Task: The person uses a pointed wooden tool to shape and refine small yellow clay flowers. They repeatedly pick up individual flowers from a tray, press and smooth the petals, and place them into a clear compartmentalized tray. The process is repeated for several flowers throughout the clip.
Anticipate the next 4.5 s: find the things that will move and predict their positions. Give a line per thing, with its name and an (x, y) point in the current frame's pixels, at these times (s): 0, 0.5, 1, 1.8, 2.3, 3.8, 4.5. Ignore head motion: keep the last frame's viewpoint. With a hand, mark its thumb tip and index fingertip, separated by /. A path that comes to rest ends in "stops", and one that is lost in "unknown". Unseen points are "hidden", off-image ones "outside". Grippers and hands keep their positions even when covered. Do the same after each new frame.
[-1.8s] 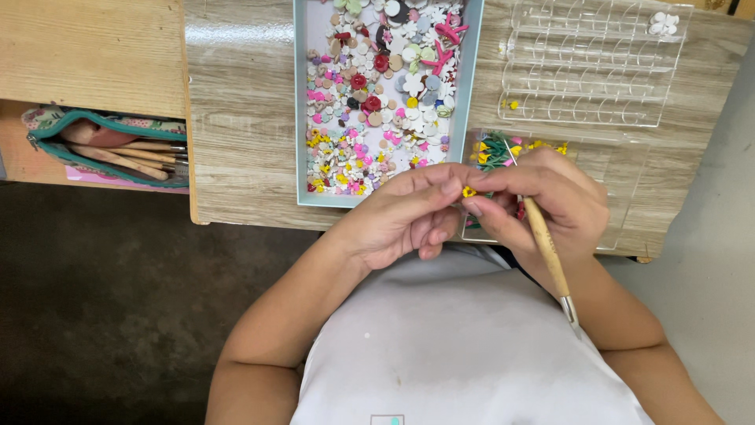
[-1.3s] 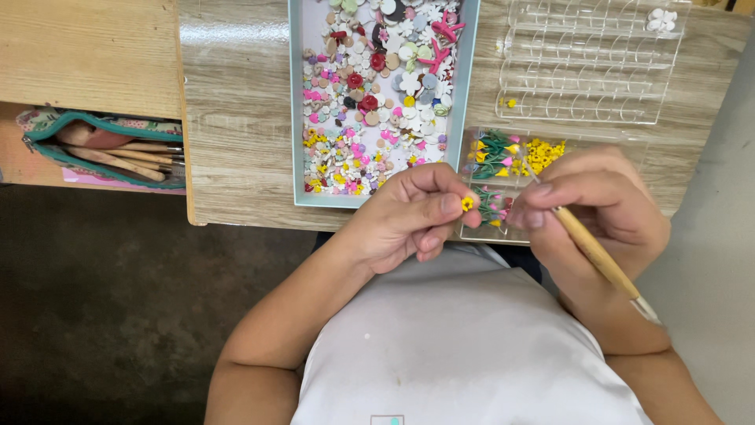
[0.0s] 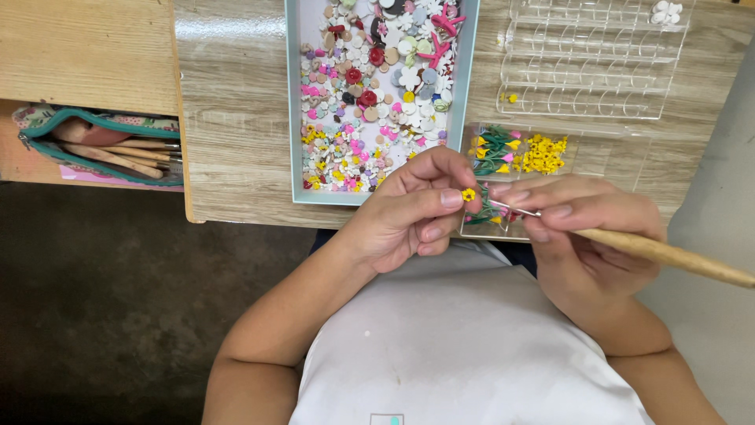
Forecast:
pointed wooden sculpting tool: (661, 253) (649, 250) (636, 248) (572, 298) (529, 306) (580, 283) (519, 300)
right hand: (535, 218)/(553, 216) (527, 211)/(600, 227) (517, 210)/(585, 225) (498, 221)/(515, 245) (484, 244)/(488, 198) (497, 226)/(500, 236) (474, 242)/(481, 192)

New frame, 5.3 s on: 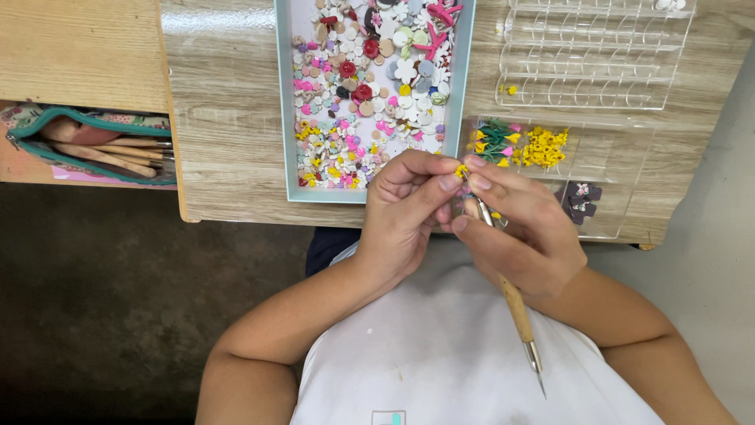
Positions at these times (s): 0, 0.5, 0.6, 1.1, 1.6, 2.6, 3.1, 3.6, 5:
small yellow clay flower: (461, 172) (472, 180) (470, 183) (472, 185) (466, 177) (465, 175) (468, 179) (468, 179) (475, 184)
pointed wooden sculpting tool: (511, 288) (533, 272) (587, 282) (601, 264) (513, 296) (563, 286) (553, 282) (530, 290) (583, 229)
left hand: (453, 181)/(451, 167) (462, 188)/(459, 176) (462, 193)/(457, 180) (465, 194)/(461, 183) (458, 187)/(457, 173) (457, 184)/(455, 170) (459, 188)/(457, 176) (459, 190)/(456, 177) (460, 192)/(460, 182)
right hand: (467, 230)/(471, 179) (479, 201)/(475, 208) (505, 209)/(515, 233) (504, 204)/(532, 232) (468, 235)/(477, 187) (497, 204)/(496, 223) (484, 207)/(501, 230) (475, 227)/(480, 221) (495, 186)/(491, 180)

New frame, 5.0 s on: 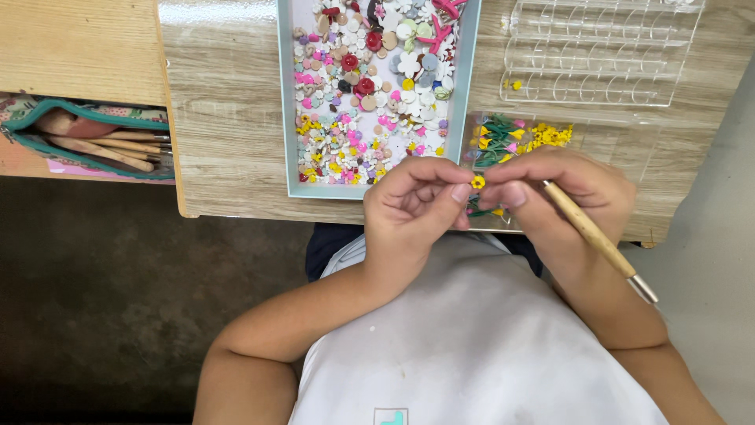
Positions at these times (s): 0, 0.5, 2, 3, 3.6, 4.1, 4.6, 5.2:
pointed wooden sculpting tool: (587, 228) (584, 228) (605, 270) (548, 299) (540, 291) (545, 289) (584, 259) (562, 218)
left hand: (463, 189)/(463, 179) (474, 196)/(473, 172) (471, 202)/(456, 188) (469, 197)/(451, 198) (467, 194)/(452, 196) (467, 195)/(450, 197) (466, 192)/(450, 183) (471, 189)/(468, 175)
right hand: (499, 184)/(494, 178) (488, 192)/(492, 188) (519, 227)/(535, 230) (501, 250)/(488, 206) (488, 236)/(493, 216) (490, 231)/(499, 227) (535, 219)/(515, 204) (486, 181)/(482, 180)

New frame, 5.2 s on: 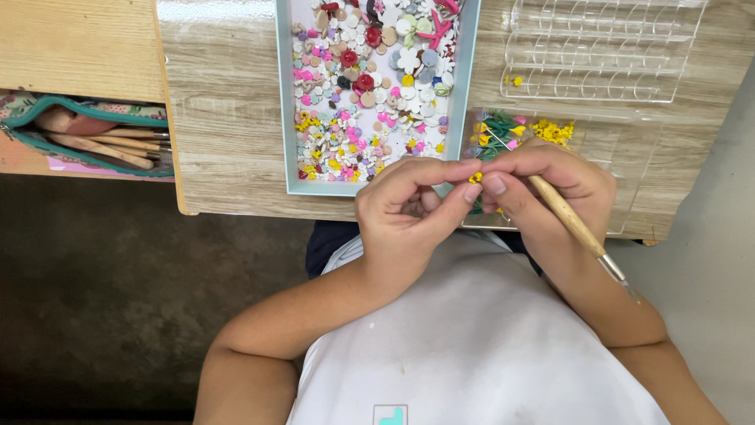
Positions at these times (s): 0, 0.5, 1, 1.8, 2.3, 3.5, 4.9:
small yellow clay flower: (475, 178) (461, 168) (452, 161) (458, 165) (462, 166) (463, 163) (469, 168)
pointed wooden sculpting tool: (564, 213) (566, 220) (564, 249) (597, 229) (597, 228) (515, 278) (610, 227)
left hand: (472, 184)/(469, 169) (457, 176)/(458, 154) (445, 172)/(449, 149) (453, 176)/(452, 158) (456, 175)/(458, 158) (456, 174)/(456, 162) (461, 177)/(468, 163)
right hand: (487, 176)/(483, 175) (491, 183)/(497, 182) (530, 244)/(483, 233) (509, 194)/(529, 202) (508, 192)/(529, 198) (466, 213)/(470, 209) (513, 189)/(550, 198)

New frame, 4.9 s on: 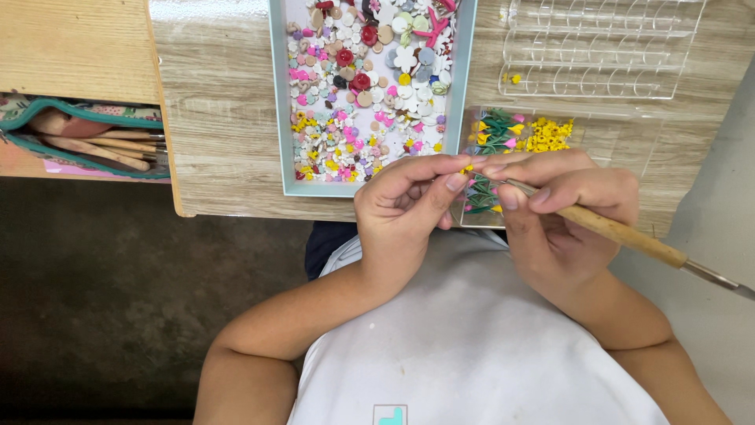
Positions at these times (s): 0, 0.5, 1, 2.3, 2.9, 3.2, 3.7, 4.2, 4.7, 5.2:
pointed wooden sculpting tool: (608, 228) (603, 226) (546, 267) (612, 251) (601, 238) (596, 235) (588, 237) (536, 270) (554, 269) (557, 261)
right hand: (510, 190)/(547, 199) (508, 189)/(534, 202) (482, 204)/(495, 223) (524, 193)/(569, 205) (515, 187)/(551, 199) (508, 185)/(538, 201) (501, 187)/(522, 205) (482, 203)/(478, 216) (494, 200)/(490, 216) (492, 202)/(489, 213)

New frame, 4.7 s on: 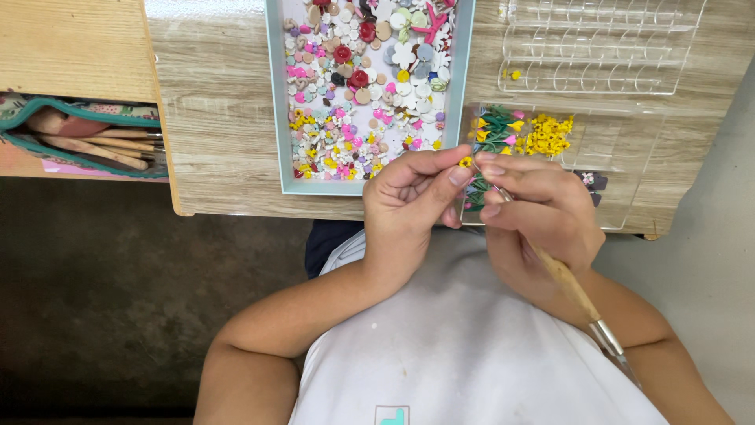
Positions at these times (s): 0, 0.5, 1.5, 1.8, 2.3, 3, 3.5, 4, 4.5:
small yellow clay flower: (465, 162) (465, 163) (464, 158) (465, 160) (473, 170) (475, 175) (474, 175) (472, 172) (471, 169)
pointed wooden sculpting tool: (554, 267) (557, 259) (569, 253) (623, 213) (638, 193) (625, 244) (610, 254) (597, 258) (598, 253)
right hand: (493, 198)/(489, 214) (491, 200)/(489, 211) (499, 192)/(501, 205) (520, 173)/(572, 174) (534, 173)/(594, 172) (522, 195)/(580, 210) (514, 199)/(553, 219) (505, 199)/(536, 225) (514, 195)/(527, 227)

